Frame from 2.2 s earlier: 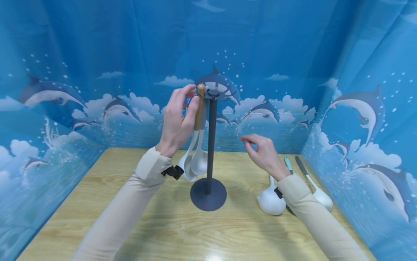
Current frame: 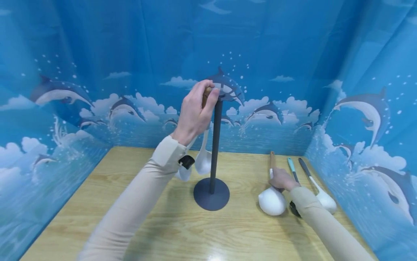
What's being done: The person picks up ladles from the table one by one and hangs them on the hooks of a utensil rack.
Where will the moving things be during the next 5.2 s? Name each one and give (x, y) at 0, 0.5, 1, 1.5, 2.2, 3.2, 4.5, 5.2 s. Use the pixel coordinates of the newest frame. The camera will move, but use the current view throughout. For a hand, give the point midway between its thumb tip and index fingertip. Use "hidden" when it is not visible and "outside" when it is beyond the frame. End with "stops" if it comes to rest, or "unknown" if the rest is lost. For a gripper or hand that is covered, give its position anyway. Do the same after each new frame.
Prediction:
white ladle with wooden handle: hidden (264, 172) (254, 151) (247, 142) (243, 136) (240, 135) (231, 135) (228, 134)

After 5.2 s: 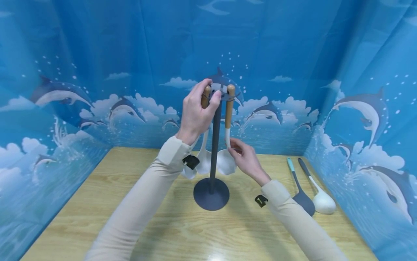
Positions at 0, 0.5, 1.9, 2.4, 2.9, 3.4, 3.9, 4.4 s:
dark ladle with mint handle: (298, 186) (298, 186) (298, 186) (296, 187) (290, 185) (285, 184) (278, 178) (269, 168)
right hand: (226, 143) (239, 148) (289, 178) (295, 187) unknown

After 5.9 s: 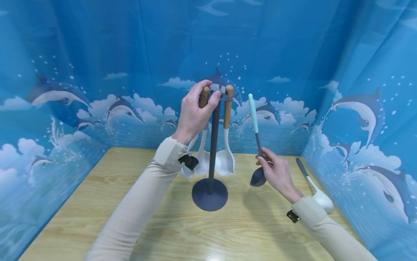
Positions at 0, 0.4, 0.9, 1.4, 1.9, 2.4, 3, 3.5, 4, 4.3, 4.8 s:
dark ladle with mint handle: (259, 144) (256, 141) (253, 139) (249, 140) (246, 141) (242, 142) (238, 143) stops
right hand: (257, 153) (254, 152) (251, 151) (249, 150) (248, 152) (243, 154) (236, 156) (234, 158) (237, 157) (240, 158) (256, 161)

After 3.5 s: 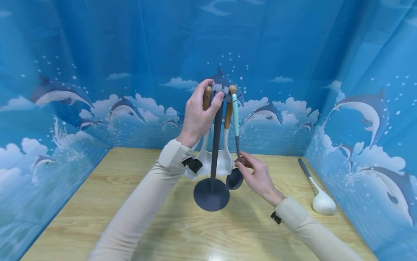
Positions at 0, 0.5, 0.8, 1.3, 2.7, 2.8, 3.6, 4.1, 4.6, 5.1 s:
white ladle with gray handle: (315, 186) (315, 186) (315, 186) (315, 186) (311, 182) (311, 182) (305, 181) (301, 181) (295, 176) (288, 171)
right hand: (236, 158) (239, 158) (242, 158) (257, 162) (307, 182) (307, 182) unknown

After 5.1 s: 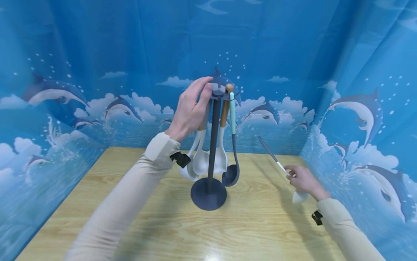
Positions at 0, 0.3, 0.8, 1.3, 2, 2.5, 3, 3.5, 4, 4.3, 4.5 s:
white ladle with gray handle: (285, 170) (278, 164) (270, 154) (267, 149) (260, 146) (258, 146) (255, 146) (253, 146) (250, 146) (247, 146) (246, 146)
left hand: (212, 82) (216, 81) (220, 83) stops
right hand: (285, 172) (279, 167) (273, 160) (268, 157) (262, 157) (261, 158) (259, 158) (257, 158) (254, 158) (251, 158) (250, 158)

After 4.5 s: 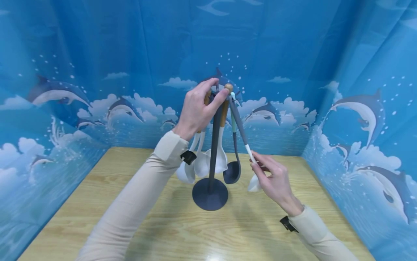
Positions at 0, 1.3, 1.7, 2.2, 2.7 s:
white ladle with gray handle: (248, 146) (239, 147) (238, 148) stops
right hand: (251, 159) (240, 161) stops

